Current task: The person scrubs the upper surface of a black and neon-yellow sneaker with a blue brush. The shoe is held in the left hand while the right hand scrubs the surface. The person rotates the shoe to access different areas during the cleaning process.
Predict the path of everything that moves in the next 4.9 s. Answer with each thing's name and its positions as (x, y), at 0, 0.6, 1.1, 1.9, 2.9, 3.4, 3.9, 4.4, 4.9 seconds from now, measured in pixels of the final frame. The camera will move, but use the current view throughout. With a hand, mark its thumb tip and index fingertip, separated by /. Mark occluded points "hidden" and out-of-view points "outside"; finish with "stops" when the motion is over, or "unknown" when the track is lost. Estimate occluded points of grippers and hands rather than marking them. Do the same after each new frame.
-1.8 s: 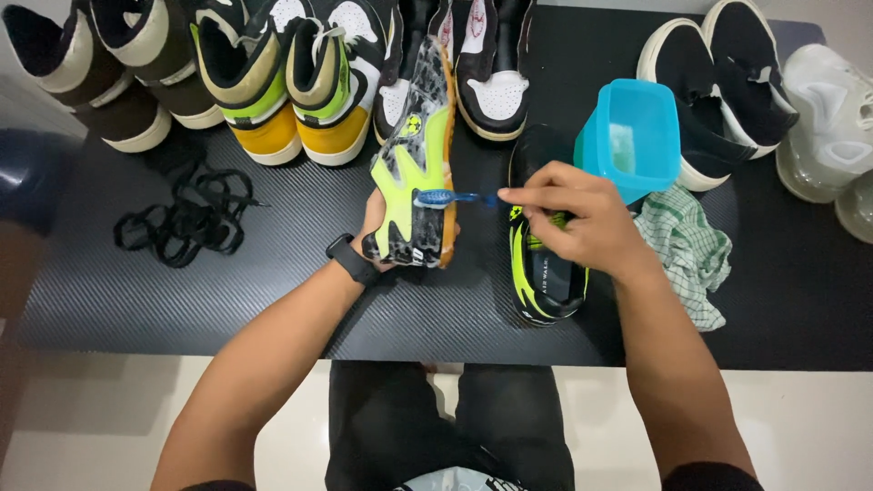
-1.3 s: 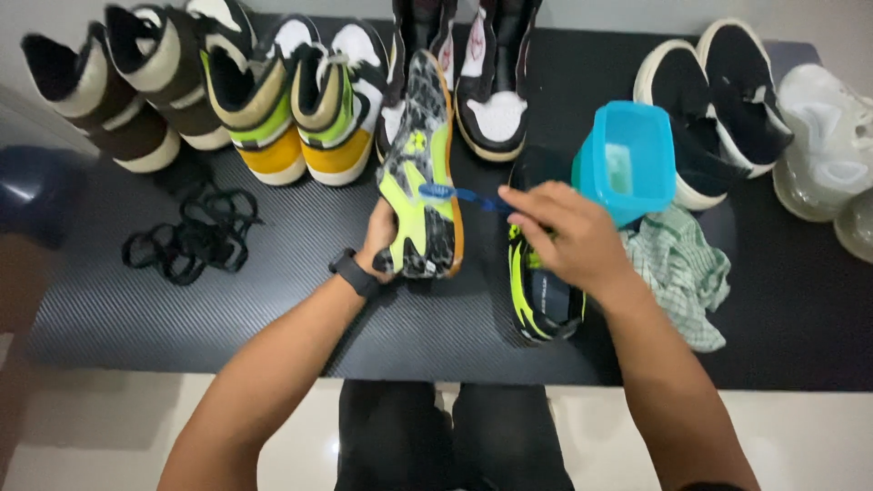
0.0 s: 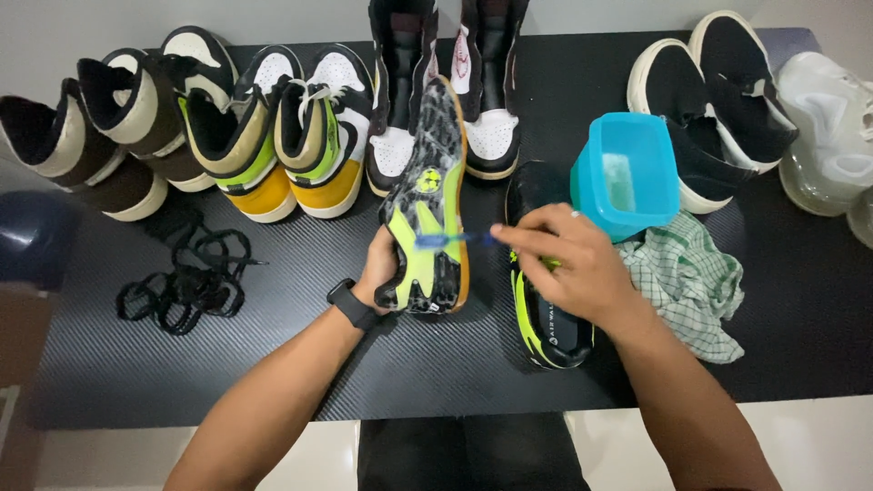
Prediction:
soapy black and neon-yellow sneaker: (430, 205) (418, 205) (416, 200) (418, 195) (422, 198) (420, 197) (412, 202) (400, 198) (411, 208)
blue toothbrush: (468, 237) (466, 271) (456, 291) (451, 277) (447, 295) (451, 294) (468, 296) (470, 254) (468, 250)
left hand: (417, 208)/(436, 215) (413, 217)/(428, 223) (404, 197)/(423, 207) (404, 194)/(428, 204) (393, 190)/(424, 211) (399, 196)/(414, 193) (392, 192)/(423, 209) (388, 201)/(408, 208) (397, 207)/(411, 226)
right hand: (523, 241)/(495, 234) (511, 256)/(486, 255) (502, 268)/(476, 275) (506, 263)/(476, 265) (494, 275)/(466, 275) (503, 272)/(472, 276) (508, 273)/(495, 275) (515, 239)/(496, 241) (514, 243)/(495, 240)

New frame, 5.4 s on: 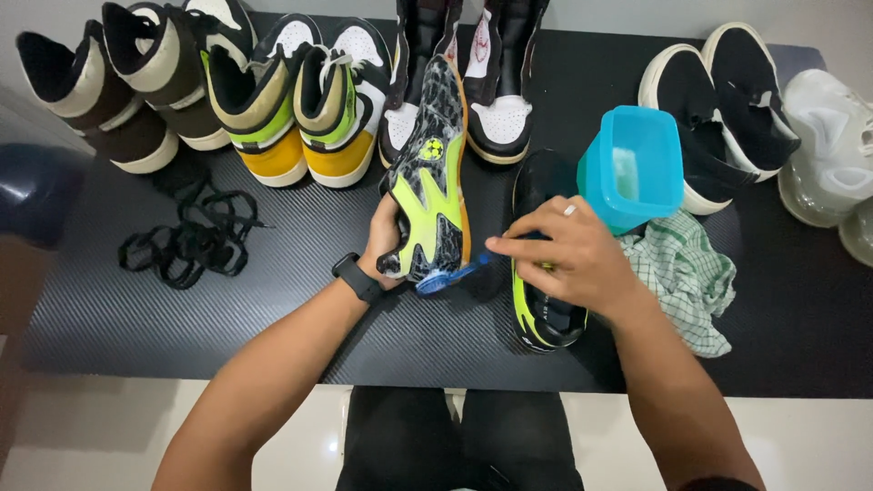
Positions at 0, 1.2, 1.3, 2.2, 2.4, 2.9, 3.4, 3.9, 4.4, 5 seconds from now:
soapy black and neon-yellow sneaker: (430, 177) (436, 180) (441, 179) (459, 192) (461, 193) (446, 187) (433, 186) (438, 196) (454, 189) (465, 191)
blue toothbrush: (465, 270) (472, 239) (477, 228) (482, 205) (491, 191) (480, 207) (478, 219) (507, 171) (512, 155) (526, 145)
left hand: (409, 170)/(446, 190) (413, 188)/(446, 196) (418, 183)/(443, 202) (443, 198)/(461, 194) (443, 195)/(459, 195) (413, 204)/(458, 194) (427, 190)/(440, 202) (430, 208)/(473, 212) (450, 194)/(463, 178) (435, 192)/(445, 171)
right hand: (514, 246)/(491, 251) (521, 230)/(499, 225) (523, 226)/(503, 219) (535, 213)/(514, 203) (545, 203)/(517, 189) (528, 213)/(512, 204) (523, 220)/(504, 211) (559, 186)/(539, 164) (561, 192)/(544, 170) (583, 186)/(558, 164)

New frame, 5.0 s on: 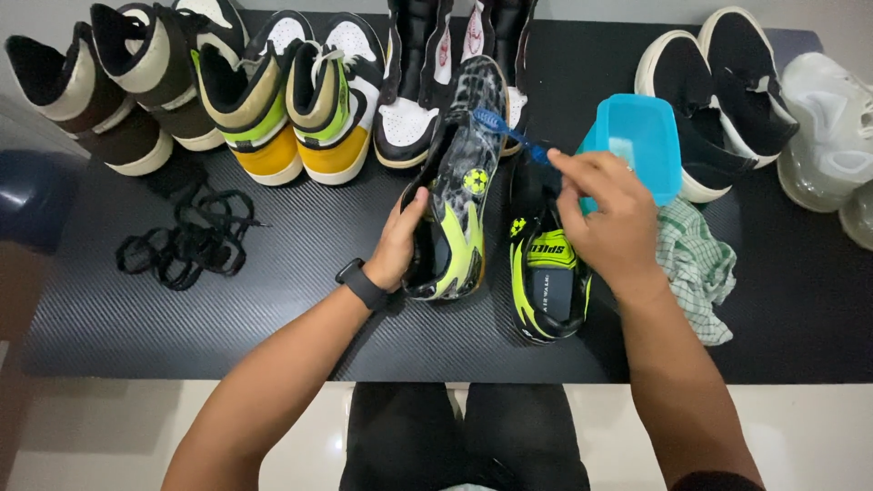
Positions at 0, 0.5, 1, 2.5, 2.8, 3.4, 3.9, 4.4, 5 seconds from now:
soapy black and neon-yellow sneaker: (458, 185) (458, 177) (455, 175) (455, 175) (453, 175) (447, 176) (437, 178) (450, 184) (461, 185)
blue toothbrush: (518, 138) (507, 145) (491, 161) (489, 173) (481, 189) (484, 176) (485, 182) (514, 139) (517, 135)
left hand: (428, 187)/(438, 166) (427, 186)/(439, 185) (422, 179)/(436, 180) (432, 190)/(435, 180) (428, 191)/(432, 179) (423, 184)/(423, 161) (425, 184)/(443, 166) (427, 190)/(441, 172) (428, 192)/(444, 188)
right hand: (576, 178)/(551, 156) (562, 184)/(536, 161) (548, 191)/(521, 172) (545, 193)/(522, 179) (538, 201)/(514, 186) (540, 199)/(518, 183) (540, 200)/(520, 186) (566, 177)/(546, 156) (566, 177)/(547, 153)

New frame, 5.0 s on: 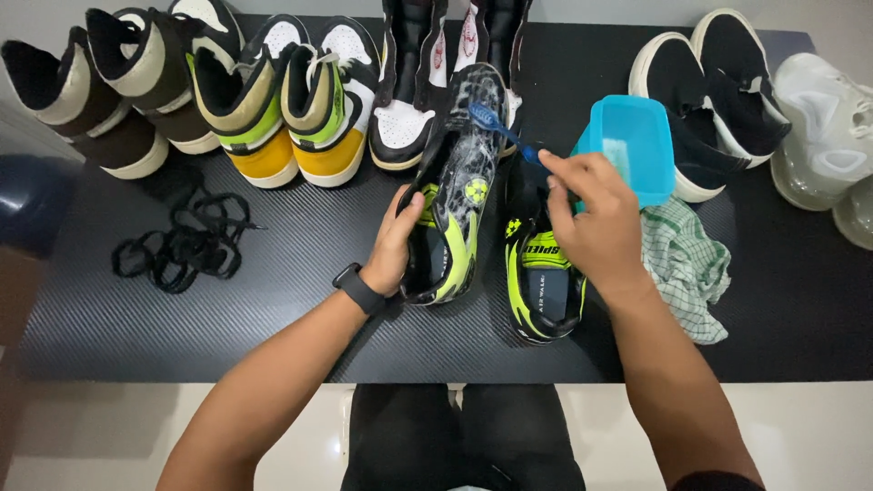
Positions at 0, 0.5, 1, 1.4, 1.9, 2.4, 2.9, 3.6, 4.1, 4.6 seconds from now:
soapy black and neon-yellow sneaker: (457, 187) (453, 186) (456, 193) (432, 191) (431, 191) (434, 180) (451, 165) (457, 164) (448, 161) (440, 156)
blue toothbrush: (511, 136) (503, 145) (533, 110) (499, 145) (492, 146) (480, 139) (494, 130) (495, 145) (497, 137) (495, 138)
left hand: (424, 194)/(440, 189) (416, 193)/(432, 181) (410, 183)/(439, 178) (404, 182)/(426, 195) (406, 181)/(430, 192) (406, 182)/(443, 181) (425, 153)/(454, 157) (435, 170)/(449, 161) (418, 167)/(431, 149) (405, 164)/(418, 151)
right hand: (561, 177)/(542, 154) (551, 180)/(534, 157) (565, 168)/(553, 140) (543, 182)/(526, 158) (539, 184)/(521, 162) (525, 175)/(507, 153) (542, 169)/(522, 145) (549, 175)/(524, 153) stops

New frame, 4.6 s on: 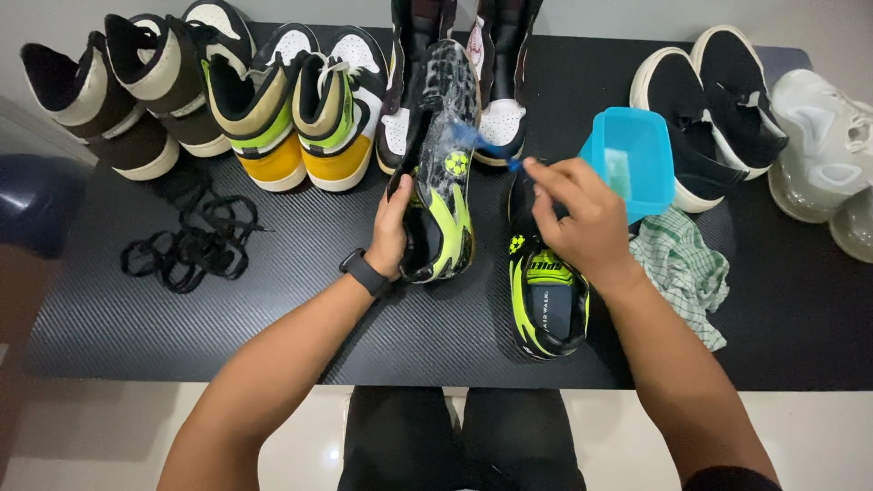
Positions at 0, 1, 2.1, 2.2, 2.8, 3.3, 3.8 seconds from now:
left hand: (407, 174)/(421, 161) (404, 154)/(437, 172) (414, 174)/(435, 167) (412, 172)/(436, 170) (416, 165)/(439, 175) (410, 170)/(438, 191) (414, 166)/(440, 185)

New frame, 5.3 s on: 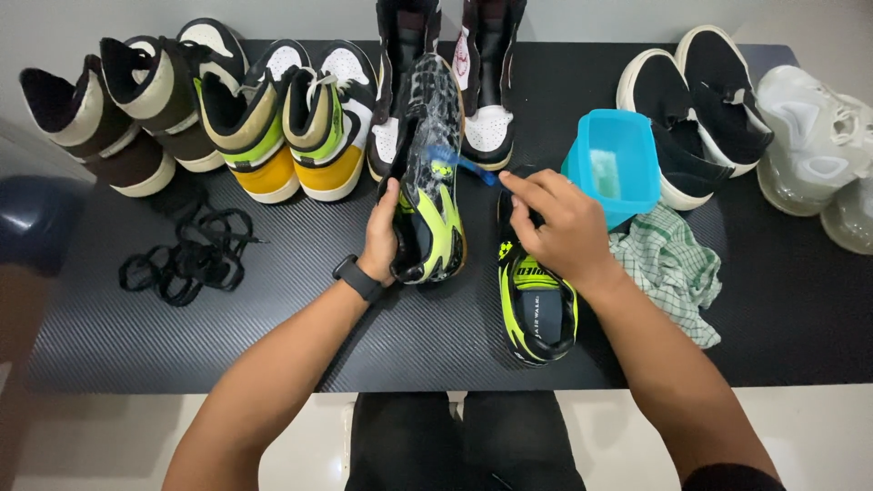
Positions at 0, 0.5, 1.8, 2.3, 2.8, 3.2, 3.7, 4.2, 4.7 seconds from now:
soapy black and neon-yellow sneaker: (428, 173) (428, 172) (432, 174) (437, 180) (454, 190) (460, 198) (462, 198) (457, 193) (454, 192)
blue toothbrush: (472, 166) (469, 172) (474, 164) (489, 155) (507, 138) (506, 149) (532, 114) (523, 121) (516, 130)
left hand: (402, 171)/(434, 189) (405, 180)/(421, 176) (416, 192)/(418, 173) (420, 193)/(420, 179) (436, 206)/(430, 190) (447, 213)/(434, 195) (447, 212)/(436, 196) (430, 205)/(434, 192) (428, 205)/(433, 191)
right hand: (520, 198)/(502, 180) (517, 200)/(499, 185) (528, 190)/(504, 172) (542, 184)/(519, 163) (559, 166)/(538, 143) (552, 169)/(529, 147) (579, 153)/(562, 129) (571, 156)/(553, 129) (562, 163)/(544, 136)

